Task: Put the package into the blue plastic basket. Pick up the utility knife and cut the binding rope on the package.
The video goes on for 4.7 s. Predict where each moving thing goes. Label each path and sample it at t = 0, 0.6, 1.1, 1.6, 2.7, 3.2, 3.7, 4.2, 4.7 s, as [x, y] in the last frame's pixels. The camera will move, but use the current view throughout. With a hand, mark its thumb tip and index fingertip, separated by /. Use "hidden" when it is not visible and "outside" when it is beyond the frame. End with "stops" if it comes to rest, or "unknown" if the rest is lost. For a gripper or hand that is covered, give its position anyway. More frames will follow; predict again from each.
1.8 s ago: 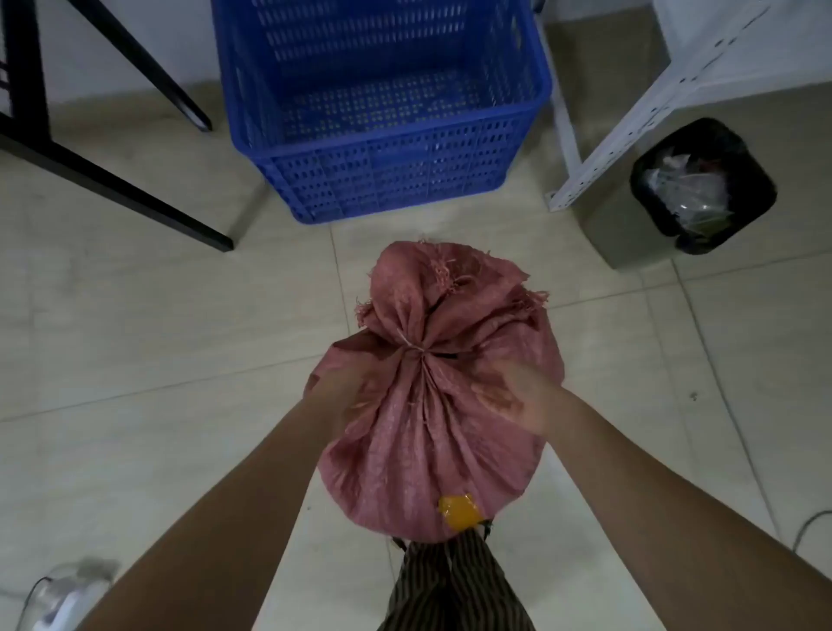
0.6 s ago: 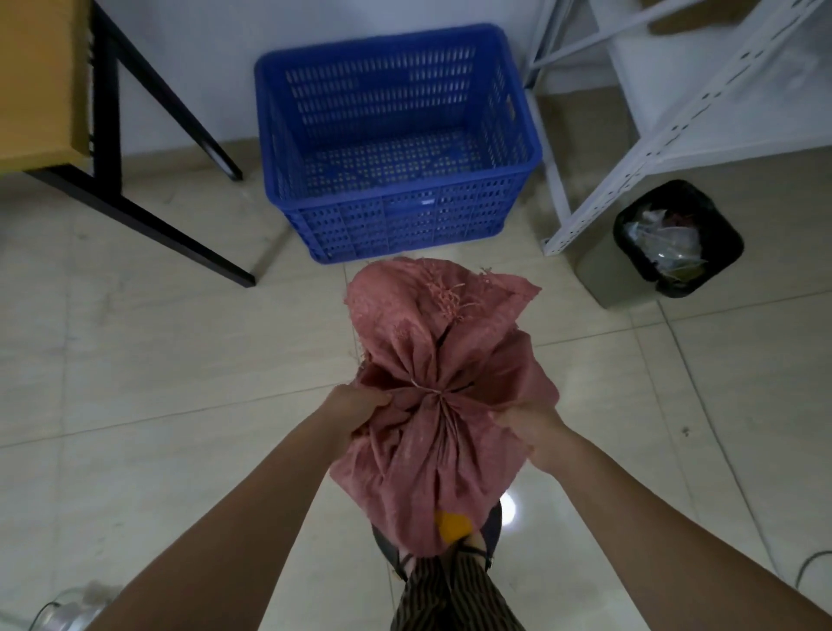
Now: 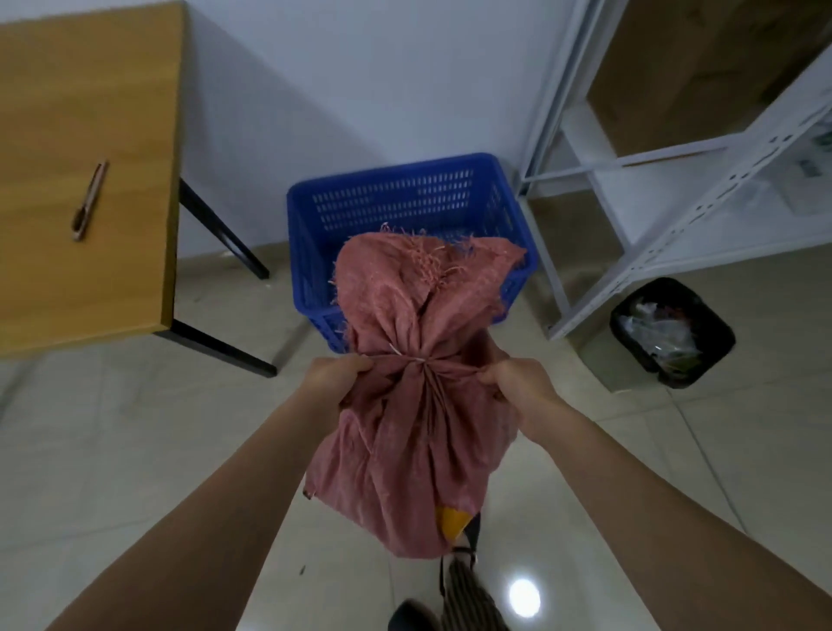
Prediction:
pink woven sack: [416, 390] [407, 380] [393, 388] [393, 388] [393, 388] [393, 388] [400, 389] stops
silver utility knife: [90, 200] [90, 200] [99, 201] [108, 202] [482, 306] [451, 344] [428, 344] [415, 349] [431, 361]
thin white binding rope: [413, 358] [391, 343] stops
left hand: [371, 364]/[370, 365] [337, 283]/[342, 280] [99, 144]/[106, 142] [81, 225]/[71, 235] [456, 356]/[450, 344] [391, 365]/[396, 359] [388, 346]/[385, 344] [404, 356]/[390, 353] [398, 350]/[372, 341]
right hand: [472, 378]/[472, 375] [420, 287]/[407, 284] [243, 190]/[227, 185] [159, 200]/[143, 196] [461, 323]/[449, 332] [450, 360]/[442, 371] [430, 359]/[424, 375] [421, 363]/[421, 379] [439, 376]/[429, 382]

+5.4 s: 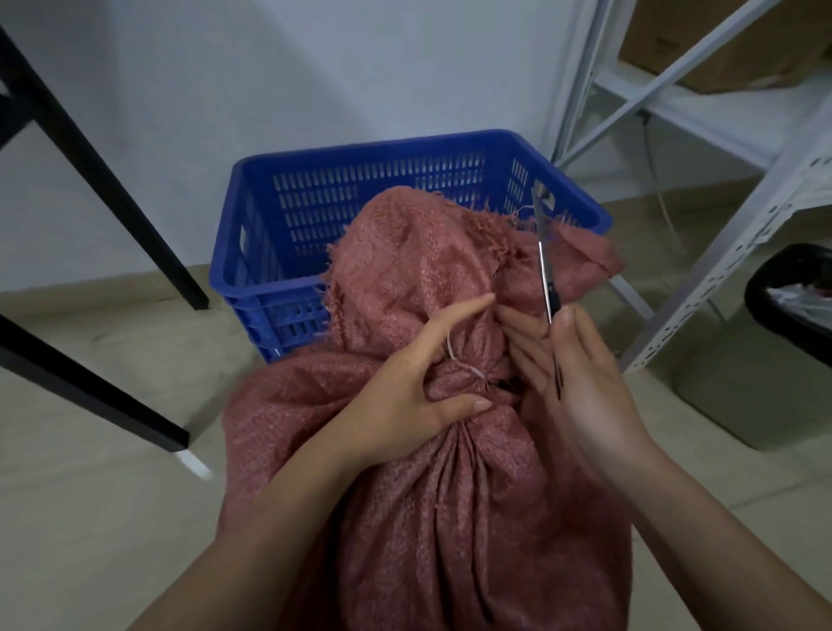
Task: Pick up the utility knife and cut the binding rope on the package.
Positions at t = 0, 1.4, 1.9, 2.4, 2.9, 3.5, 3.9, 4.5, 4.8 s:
pink woven sack: [442, 442] [437, 437] [440, 437] [445, 428] [443, 431] [433, 415] [423, 407] [429, 403] [431, 401]
silver utility knife: [549, 286] [483, 319] [502, 302] [512, 296] [512, 290] [492, 287] [501, 272] [467, 322] [476, 341]
thin white binding rope: [468, 368] [442, 348] [451, 350] [455, 339] [457, 342] [439, 334] [409, 303] [421, 308] [424, 309]
left hand: [490, 396]/[490, 292] [466, 372]/[461, 332] [474, 381]/[476, 330] [476, 362]/[474, 340] [466, 350]/[471, 349] [448, 343]/[452, 339] [413, 309]/[419, 310] [430, 313]/[435, 313] [436, 312]/[437, 314]
right hand: [561, 310]/[518, 309] [458, 363]/[460, 351] [461, 358]/[462, 364] [467, 340]/[469, 344] [476, 339]/[469, 341] [455, 333]/[451, 326] [502, 299]/[476, 316] [473, 351]/[438, 322] [479, 364]/[443, 331]

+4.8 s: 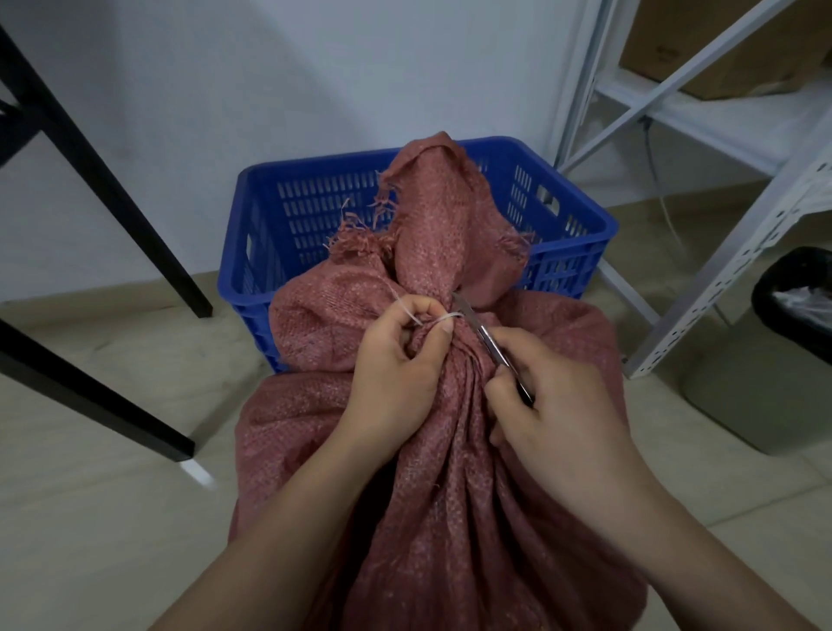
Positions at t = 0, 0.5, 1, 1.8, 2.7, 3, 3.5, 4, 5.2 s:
pink woven sack: [445, 410] [439, 409] [438, 408] [447, 415] [456, 418] [455, 417] [456, 419] [458, 417] [445, 427]
silver utility knife: [494, 349] [472, 338] [465, 345] [475, 355] [482, 361] [480, 360] [481, 361] [480, 362] [479, 369]
thin white binding rope: [441, 317] [434, 319] [425, 324] [432, 331] [440, 334] [438, 330] [440, 334] [440, 334] [419, 336]
right hand: [498, 373]/[461, 339] [476, 358]/[444, 316] [470, 366]/[442, 320] [477, 371]/[438, 333] [482, 373]/[450, 334] [484, 375]/[449, 332] [481, 375]/[449, 331] [480, 375]/[455, 327] [481, 378]/[456, 322]

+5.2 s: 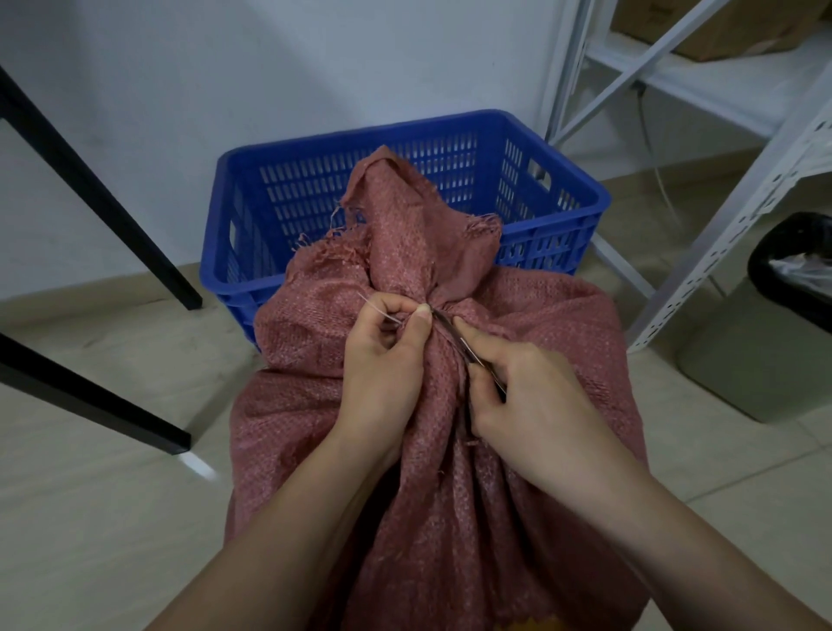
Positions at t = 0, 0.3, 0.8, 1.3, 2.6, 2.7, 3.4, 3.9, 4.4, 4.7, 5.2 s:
pink woven sack: [435, 410] [434, 406] [438, 393] [445, 419] [425, 397] [418, 396] [427, 390] [431, 386] [446, 388] [451, 389] [454, 391]
silver utility knife: [468, 349] [474, 325] [469, 306] [509, 322] [535, 246] [537, 246] [459, 319] [466, 331] [476, 338] [480, 340] [481, 344]
thin white binding rope: [406, 317] [418, 304] [423, 312] [463, 343] [417, 309] [410, 299] [420, 302] [424, 308] [441, 313] [446, 317] [459, 327]
left hand: [426, 308]/[429, 314] [429, 302]/[432, 306] [453, 308]/[446, 306] [477, 358]/[475, 344] [429, 327]/[434, 322] [423, 316]/[425, 315] [430, 307]/[423, 316] [438, 308]/[436, 320] [447, 320]/[445, 332] [449, 322]/[453, 329] [455, 331]/[463, 334]
right hand: [470, 358]/[443, 302] [478, 340]/[436, 301] [463, 326]/[446, 313] [478, 355]/[470, 347] [527, 258]/[507, 297] [537, 264]/[507, 311] [464, 328]/[496, 388] [457, 340]/[491, 388] [463, 339]/[500, 391] stops

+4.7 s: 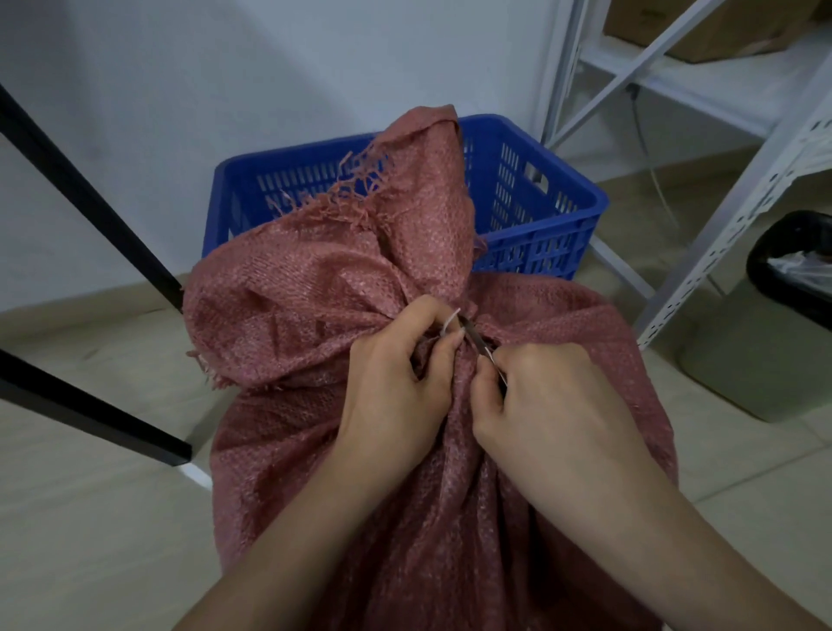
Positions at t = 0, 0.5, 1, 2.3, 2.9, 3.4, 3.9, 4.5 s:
pink woven sack: [455, 397] [457, 398] [458, 398] [469, 421] [487, 437] [487, 431] [490, 437] [488, 447]
silver utility knife: [484, 347] [485, 351] [487, 355] [583, 263] [726, 437] [680, 557] hidden hidden
thin white binding rope: [449, 324] [462, 334] [465, 331] [460, 318] [544, 343] [546, 353] [548, 355] [547, 360]
left hand: [452, 329]/[456, 336] [458, 338]/[466, 341] [457, 340]/[468, 346] [506, 353]/[488, 313] [553, 377]/[553, 334] [553, 385]/[556, 347] [556, 387]/[560, 351] [557, 394]/[560, 358]
right hand: [467, 348]/[506, 398] [470, 350]/[502, 396] [469, 349]/[497, 398] [590, 273]/[570, 316] [710, 428]/[704, 420] [664, 547]/[659, 543] [676, 519]/[666, 501] [708, 370]/[700, 355]

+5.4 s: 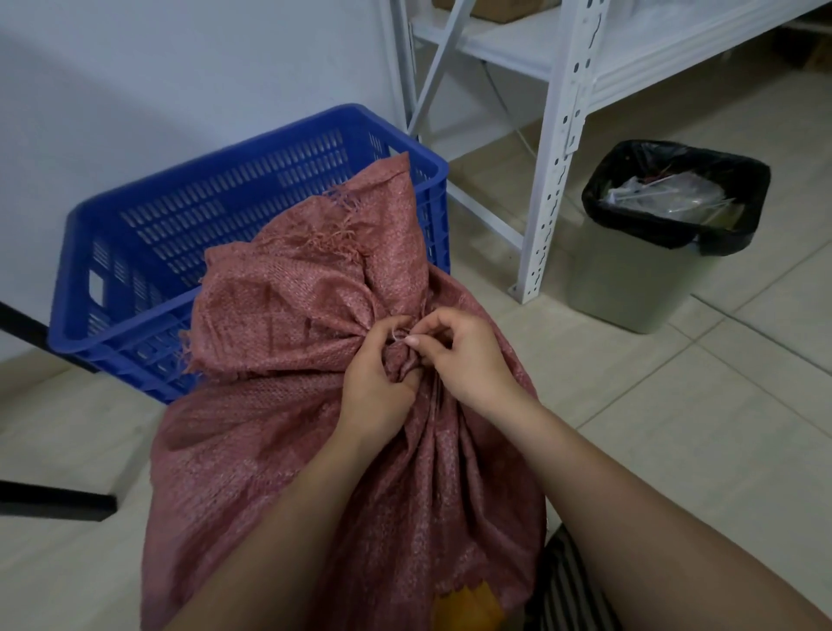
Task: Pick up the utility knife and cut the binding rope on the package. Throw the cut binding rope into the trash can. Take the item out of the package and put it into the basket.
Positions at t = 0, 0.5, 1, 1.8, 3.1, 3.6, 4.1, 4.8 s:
pink woven sack: [351, 423] [338, 404] [377, 335] [369, 347] [255, 417] outside outside [82, 30]
thin white binding rope: [402, 334] [514, 286] [678, 224] hidden hidden hidden hidden hidden
left hand: [418, 368]/[416, 323] [438, 342]/[416, 276] [562, 295]/[558, 266] [445, 278]/[435, 263] [242, 438]/[219, 322] outside outside outside
right hand: [407, 336]/[409, 337] [514, 269]/[505, 277] [692, 233]/[685, 240] [532, 233]/[532, 224] [311, 317]/[306, 334] [56, 36]/[97, 79] outside outside

